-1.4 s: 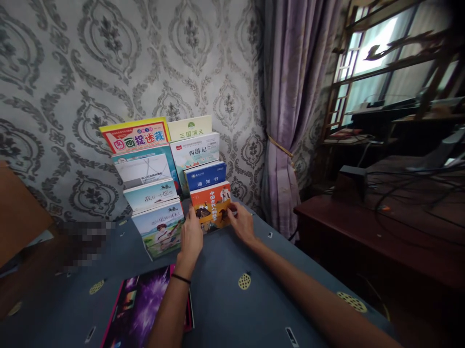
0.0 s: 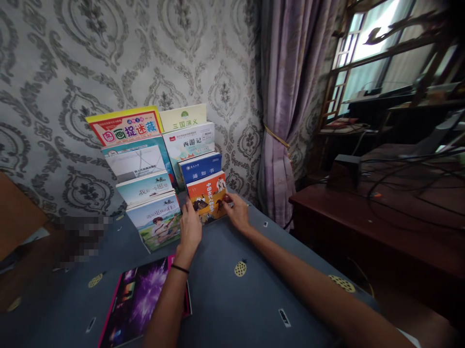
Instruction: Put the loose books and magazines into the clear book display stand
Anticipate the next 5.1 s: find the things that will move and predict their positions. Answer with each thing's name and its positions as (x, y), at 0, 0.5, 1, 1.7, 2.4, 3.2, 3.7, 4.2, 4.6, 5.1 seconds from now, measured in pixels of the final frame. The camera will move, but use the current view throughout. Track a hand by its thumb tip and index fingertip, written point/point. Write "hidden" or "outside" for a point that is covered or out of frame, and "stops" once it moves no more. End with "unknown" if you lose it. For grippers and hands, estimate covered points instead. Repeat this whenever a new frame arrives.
purple and black magazine with pink trim: (143, 300) (143, 300) (143, 300) (143, 300) (155, 295) (177, 322) (175, 329) (181, 346) (182, 347) outside
left hand: (194, 214)/(190, 198) (193, 214)/(191, 199) (193, 216)/(188, 198) (192, 236)/(193, 217) (142, 279)/(142, 264) (134, 329)/(137, 327) (134, 347)/(141, 330) outside (142, 336)/(145, 310) (141, 336)/(147, 311)
right hand: (224, 202)/(222, 195) (216, 204)/(222, 197) (216, 203)/(222, 197) (222, 203)/(228, 189) (222, 207)/(224, 199) outside/(131, 322) (189, 285)/(189, 264) (160, 284)/(150, 286) (152, 322)/(156, 285) outside/(182, 318)

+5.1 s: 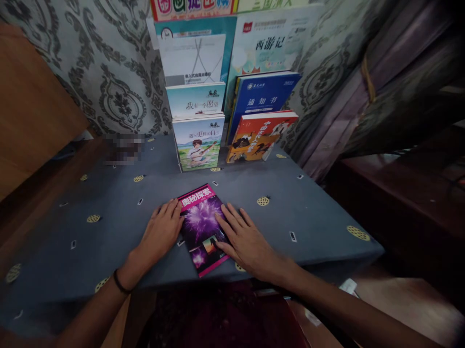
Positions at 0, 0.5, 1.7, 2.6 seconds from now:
purple and black magazine with pink trim: (206, 229) (209, 228) (201, 223) (193, 220)
left hand: (181, 217)/(184, 206) (212, 215)/(209, 195) (184, 216)/(175, 200) (210, 256)/(212, 223)
right hand: (215, 243)/(212, 216) (228, 243)/(228, 208) (212, 231)/(210, 208) (228, 187)/(215, 189)

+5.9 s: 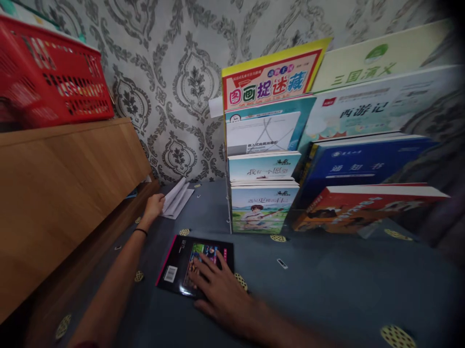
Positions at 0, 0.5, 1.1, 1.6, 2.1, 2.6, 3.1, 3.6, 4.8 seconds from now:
purple and black magazine with pink trim: (196, 268) (194, 266) (197, 268) (197, 289) stops
blue novel with gold title: (174, 200) (174, 209) (170, 199) (192, 292) (187, 276) (183, 288) (187, 286) (190, 316) outside
left hand: (166, 199)/(168, 203) (170, 214)/(160, 214) (159, 205)/(162, 204) (192, 337)/(199, 304) (188, 340)/(198, 305) (176, 329)/(183, 298) (165, 329)/(175, 300) (141, 316)/(149, 293) (151, 344)/(152, 307)
right hand: (192, 310)/(185, 277) (193, 304)/(185, 278) (193, 308)/(190, 281) (203, 344)/(195, 325) (169, 269)/(173, 247) (196, 262)/(198, 243) (198, 274)/(198, 241) (219, 323)/(221, 281) (153, 339)/(160, 281)

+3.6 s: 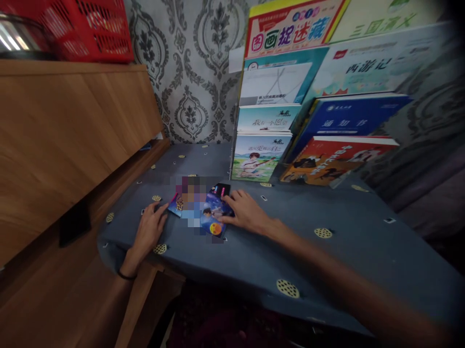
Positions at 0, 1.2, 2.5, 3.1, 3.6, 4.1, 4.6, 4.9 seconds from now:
blue novel with gold title: (199, 210) (200, 228) (217, 205) (266, 182) (304, 188) (337, 173) (360, 129) (360, 133)
left hand: (166, 213)/(170, 204) (174, 223)/(172, 210) (198, 185)/(202, 187) (238, 156)/(248, 163) (280, 155)/(283, 161) (326, 145)/(318, 155) (337, 118)/(328, 129) (333, 127)/(326, 135)
right hand: (217, 219)/(221, 201) (176, 219)/(177, 198) (232, 202)/(226, 195) (297, 180)/(281, 183) (344, 184)/(324, 184) (375, 169)/(360, 172) (398, 126)/(385, 126) (398, 133)/(384, 132)

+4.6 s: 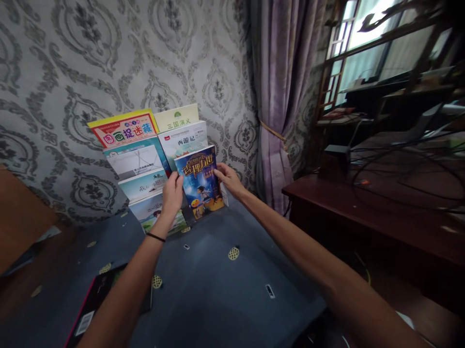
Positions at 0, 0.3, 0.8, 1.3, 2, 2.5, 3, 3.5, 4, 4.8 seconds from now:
blue novel with gold title: (199, 177) (200, 179) (203, 183) (204, 189) (203, 194) (205, 194) (204, 194) (206, 194) (204, 196) (201, 197)
left hand: (182, 176)/(182, 183) (184, 181)/(183, 187) (186, 183)/(188, 187) (188, 189)/(191, 191) (188, 196)/(187, 196) (186, 199)/(187, 195) (184, 199)/(186, 194) (189, 200)/(189, 197) (131, 264)/(138, 257) (98, 298)/(110, 281)
right hand: (213, 170)/(211, 170) (215, 174)/(213, 173) (217, 176)/(215, 174) (219, 181)/(215, 179) (219, 190)/(218, 189) (219, 192)/(216, 184) (220, 193)/(217, 188) (219, 197)/(218, 189) (219, 200)/(220, 191) (103, 305)/(107, 280)

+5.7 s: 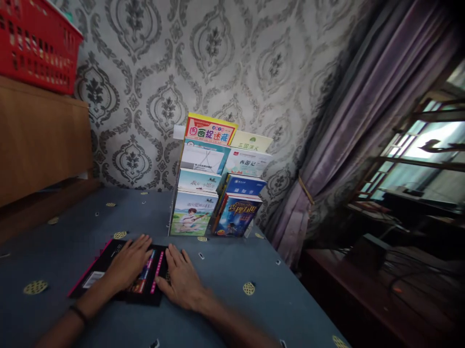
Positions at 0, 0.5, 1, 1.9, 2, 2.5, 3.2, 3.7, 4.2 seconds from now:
purple and black magazine with pink trim: (124, 272) (131, 271) (130, 276) (143, 283) (145, 284) (150, 287) (145, 282) (152, 294) (149, 284)
left hand: (144, 256)/(154, 249) (120, 255)/(121, 242) (104, 272)/(99, 278) (116, 274)/(130, 256) (116, 274)/(131, 256) (115, 275)/(126, 266) (140, 271)/(148, 263) (141, 255)/(148, 244) (138, 248)/(133, 249)
right hand: (155, 278)/(165, 250) (156, 277)/(164, 249) (162, 269)/(157, 259) (151, 262)/(157, 244) (152, 269)/(160, 249) (139, 300)/(137, 281) (142, 264)/(139, 249) (152, 331)/(169, 275) (176, 312)/(181, 274)

